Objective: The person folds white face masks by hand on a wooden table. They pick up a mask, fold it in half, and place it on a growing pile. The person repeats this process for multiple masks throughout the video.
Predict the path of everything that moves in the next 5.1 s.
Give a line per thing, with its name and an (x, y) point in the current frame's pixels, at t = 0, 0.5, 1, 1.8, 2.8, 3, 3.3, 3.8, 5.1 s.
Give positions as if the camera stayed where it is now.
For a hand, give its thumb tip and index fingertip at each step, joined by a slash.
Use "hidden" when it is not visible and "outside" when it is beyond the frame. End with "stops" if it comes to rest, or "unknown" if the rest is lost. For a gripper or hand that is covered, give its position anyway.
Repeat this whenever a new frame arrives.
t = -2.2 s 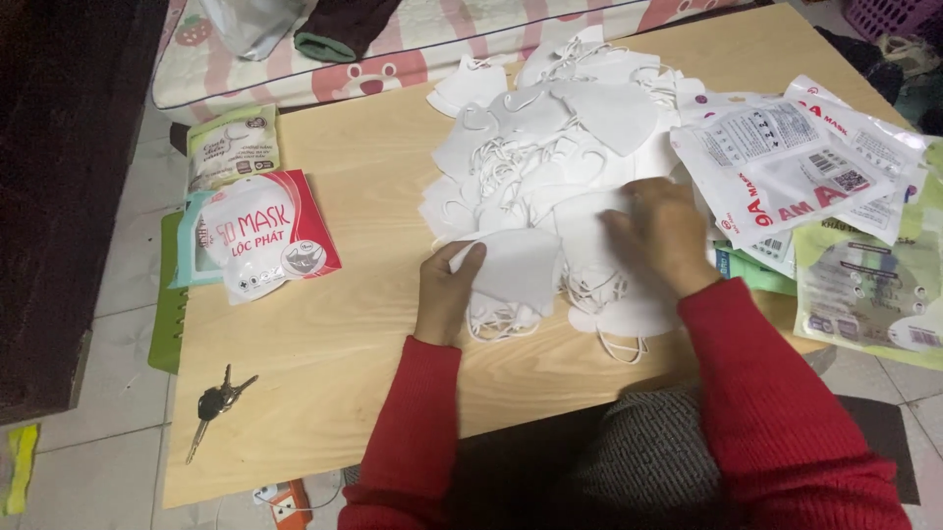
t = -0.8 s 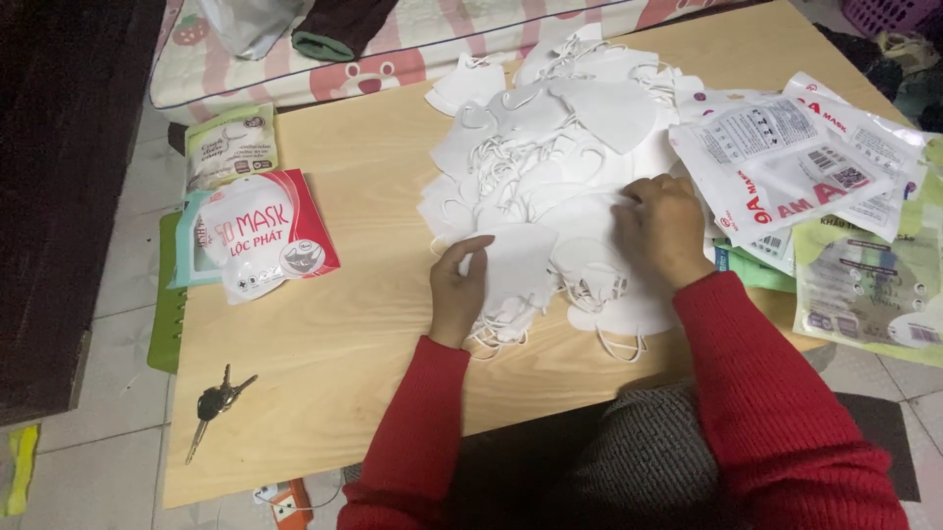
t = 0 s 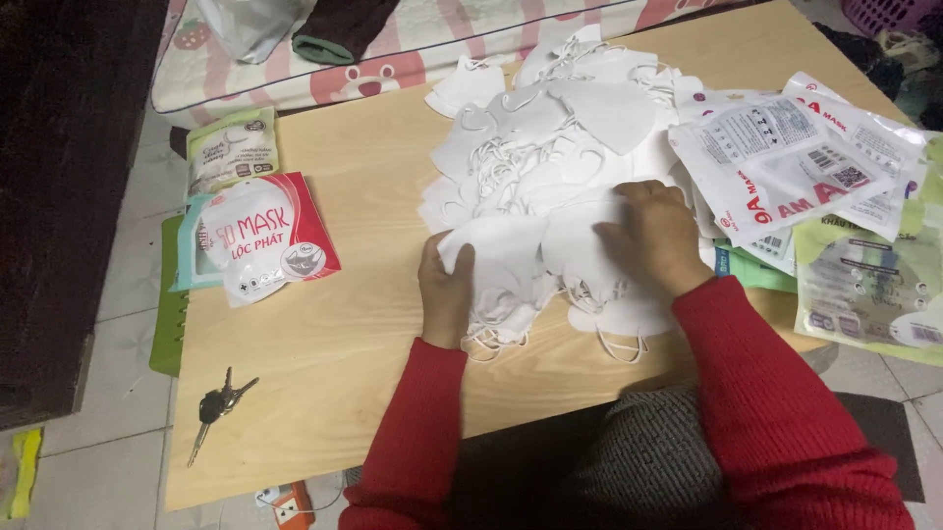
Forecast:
white face mask: (582, 238) (581, 240) (561, 233) (510, 262) (505, 260) hidden hidden hidden hidden
white face mask: hidden hidden hidden (596, 236) (595, 175) (535, 245) (514, 268) (517, 269) hidden
white face mask: hidden hidden hidden hidden hidden hidden hidden (593, 216) (494, 266)
left hand: (469, 247)/(458, 231) (468, 248)/(472, 232) (464, 237)/(472, 228) (469, 253)/(455, 220) (463, 251)/(472, 235) (473, 241)/(483, 234) (490, 248)/(490, 242) (486, 255)/(491, 244) (468, 242)/(472, 228)
right hand: (608, 225)/(620, 191) (611, 238)/(620, 209) (579, 210)/(583, 202) (625, 228)/(634, 192) (641, 182)/(650, 178) (581, 227)/(586, 211) (584, 217)/(590, 195) (635, 177)/(641, 171) (605, 195)/(607, 189)

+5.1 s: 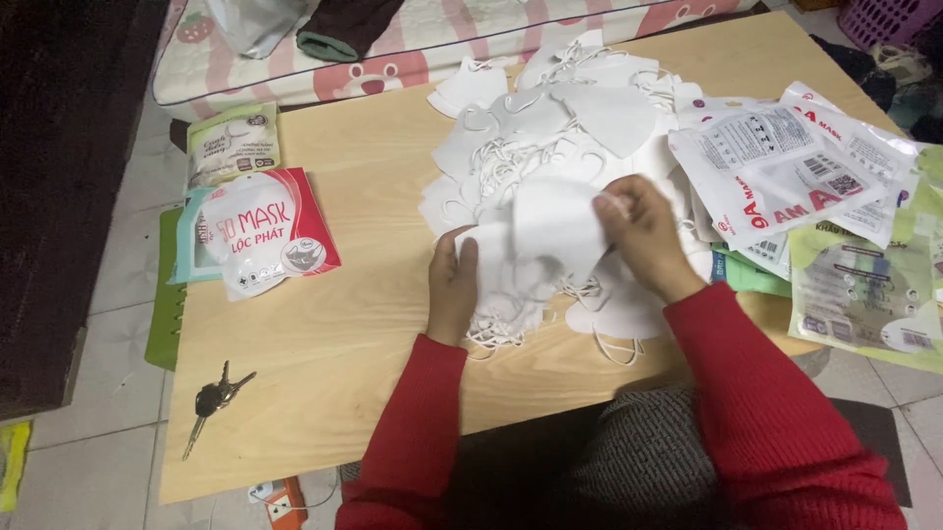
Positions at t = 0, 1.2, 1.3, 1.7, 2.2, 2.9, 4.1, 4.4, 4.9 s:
white face mask: hidden (547, 228) (524, 253) (517, 266) (518, 267) hidden hidden hidden hidden
white face mask: hidden hidden hidden (575, 229) (577, 229) (529, 254) (517, 287) hidden hidden
white face mask: hidden hidden hidden hidden hidden hidden (576, 208) (523, 291) (525, 285)
left hand: (468, 241)/(472, 227) (474, 234)/(496, 235) (473, 243)/(489, 245) (488, 250)/(490, 242) (489, 256)/(462, 215) (487, 242)/(497, 239) (487, 242)/(499, 242) (500, 249)/(501, 247) (496, 247)/(493, 243)
right hand: (605, 196)/(606, 191) (598, 206)/(599, 198) (562, 233)/(562, 225) (612, 236)/(618, 206) (616, 234)/(619, 215) (566, 234)/(563, 225) (614, 202)/(619, 196) (541, 267)/(542, 257) (606, 233)/(614, 200)

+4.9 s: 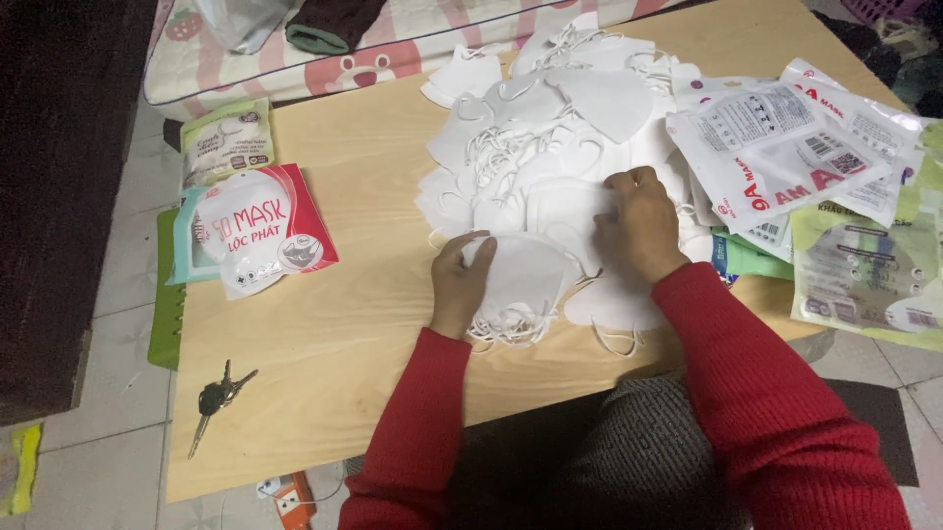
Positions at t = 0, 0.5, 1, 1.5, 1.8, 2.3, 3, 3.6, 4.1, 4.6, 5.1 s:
white face mask: (569, 213) (586, 182) (525, 270) (536, 278) (534, 274) hidden hidden hidden hidden hidden hidden
white face mask: hidden hidden hidden (568, 224) (597, 179) (523, 259) (519, 254) (527, 238) (544, 207) (524, 241) (523, 229)
left hand: (492, 238)/(489, 234) (476, 238)/(479, 225) (495, 247)/(467, 200) (497, 255)/(510, 241) (495, 245)/(501, 238) (473, 239)/(487, 239) (493, 237)/(495, 234) (465, 248)/(479, 248) (485, 246)/(462, 210) (493, 239)/(492, 231) (482, 240)/(484, 229)
right hand: (604, 220)/(611, 187) (636, 171)/(640, 166) (553, 235)/(548, 224) (612, 214)/(610, 200) (645, 163)/(654, 162) (570, 251)/(551, 217) (566, 246)/(553, 213) (592, 223)/(582, 195) (598, 196)/(593, 187) (571, 235)/(563, 222) (625, 207)/(627, 195)

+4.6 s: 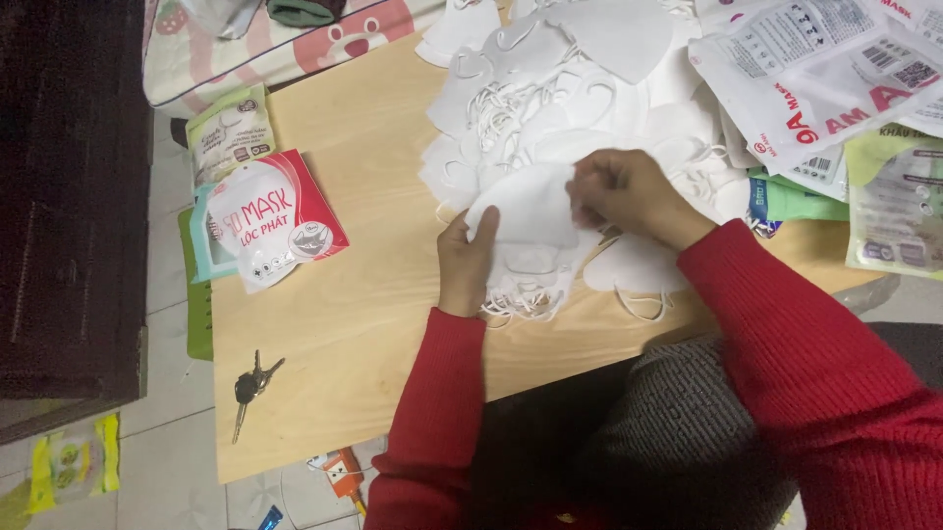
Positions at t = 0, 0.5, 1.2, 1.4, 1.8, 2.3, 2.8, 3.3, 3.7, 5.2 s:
white face mask: hidden (596, 175) (531, 217) (536, 219) (537, 220) hidden hidden hidden hidden hidden
white face mask: hidden hidden (572, 147) (572, 147) (585, 157) (529, 210) (530, 212) hidden hidden hidden
white face mask: hidden hidden hidden hidden hidden (560, 148) (575, 156) (538, 189) (531, 215) (459, 195)
left hand: (494, 207)/(493, 198) (476, 211)/(479, 198) (486, 217)/(454, 182) (494, 220)/(485, 185) (499, 219)/(503, 203) (501, 211)/(502, 204) (489, 220)/(484, 205) (477, 204)/(491, 194) (493, 214)/(495, 204) (426, 203)/(439, 205)
right hand: (577, 195)/(568, 181) (638, 156)/(641, 142) (567, 183)/(565, 180) (613, 154)/(618, 117) (632, 136)/(630, 122) (562, 186)/(558, 176) (627, 153)/(628, 144) (592, 170)/(594, 160) (598, 192)/(611, 151) (520, 260)/(548, 184)

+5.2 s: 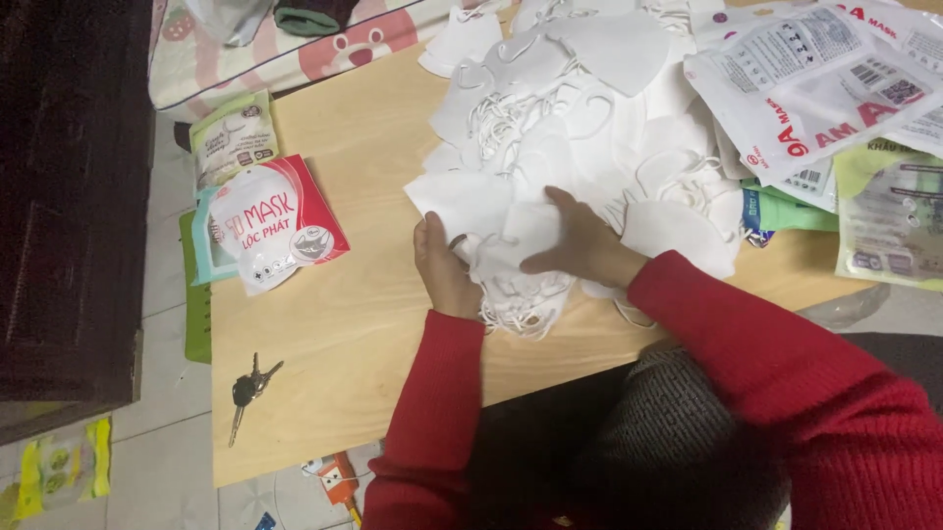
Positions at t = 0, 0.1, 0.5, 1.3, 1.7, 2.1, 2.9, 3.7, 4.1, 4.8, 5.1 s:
white face mask: (460, 202) (460, 201) (470, 198) (520, 225) (517, 220) hidden hidden hidden hidden hidden hidden
stack of white face masks: (523, 258) (524, 257) (629, 145) (628, 147) (627, 171) stops
white face mask: hidden hidden (634, 128) (634, 129) (610, 123) (525, 223) (507, 219) hidden hidden hidden hidden
white face mask: hidden hidden hidden hidden hidden (637, 131) (583, 153) (525, 218) hidden hidden hidden
white face mask: hidden hidden hidden hidden hidden hidden hidden (615, 142) (537, 202) (519, 218) hidden
white face mask: hidden hidden hidden hidden hidden hidden hidden hidden (637, 126) (621, 152) (582, 172)
left hand: (427, 209)/(440, 211) (425, 208)/(440, 212) (451, 214)/(442, 216) (494, 222)/(489, 210) (485, 218)/(483, 199) (492, 218)/(491, 203) (480, 216)/(483, 192) (488, 224)/(486, 198) (473, 213)/(482, 200) (480, 228)/(440, 193) (475, 214)/(485, 199)
right hand: (518, 266)/(547, 193) (520, 268)/(542, 199) (634, 166)/(691, 88) (640, 165)/(682, 94) (641, 123)/(646, 106) (562, 186)/(559, 169) (635, 126)/(643, 115) (650, 151)/(678, 108) (564, 183)/(580, 164) (633, 167)/(668, 110) (603, 163)/(613, 148)

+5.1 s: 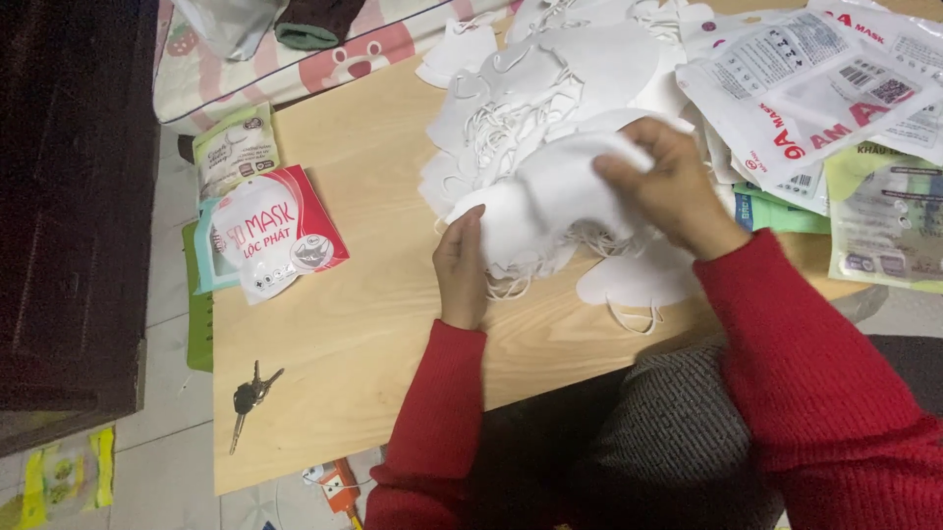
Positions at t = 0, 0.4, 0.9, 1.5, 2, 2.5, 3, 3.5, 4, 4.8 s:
white face mask: (575, 180) (522, 227) (501, 214) hidden hidden hidden hidden hidden hidden hidden
white face mask: hidden (636, 143) (609, 147) (494, 207) (492, 210) hidden hidden hidden hidden hidden
white face mask: hidden hidden hidden hidden (587, 289) (538, 279) (507, 225) (495, 218) hidden hidden
white face mask: hidden hidden hidden hidden (617, 168) (617, 168) (600, 178) (599, 167) (517, 231) (505, 238)
left hand: (470, 222)/(481, 207) (483, 229)/(485, 226) (471, 228)/(425, 197) (462, 215)/(459, 203) (461, 227)/(445, 204) (523, 253)/(521, 239) (473, 232)/(437, 189) (469, 232)/(470, 215) (487, 224)/(484, 210) (499, 230)/(508, 221)
right hand: (595, 170)/(604, 155) (551, 189)/(558, 165) (630, 160)/(629, 140) (535, 230)/(539, 206) (573, 268)/(563, 256) (533, 223)/(529, 207) (619, 188)/(639, 137) (628, 161)/(639, 142) (548, 213)/(556, 176) (573, 259)/(559, 243)

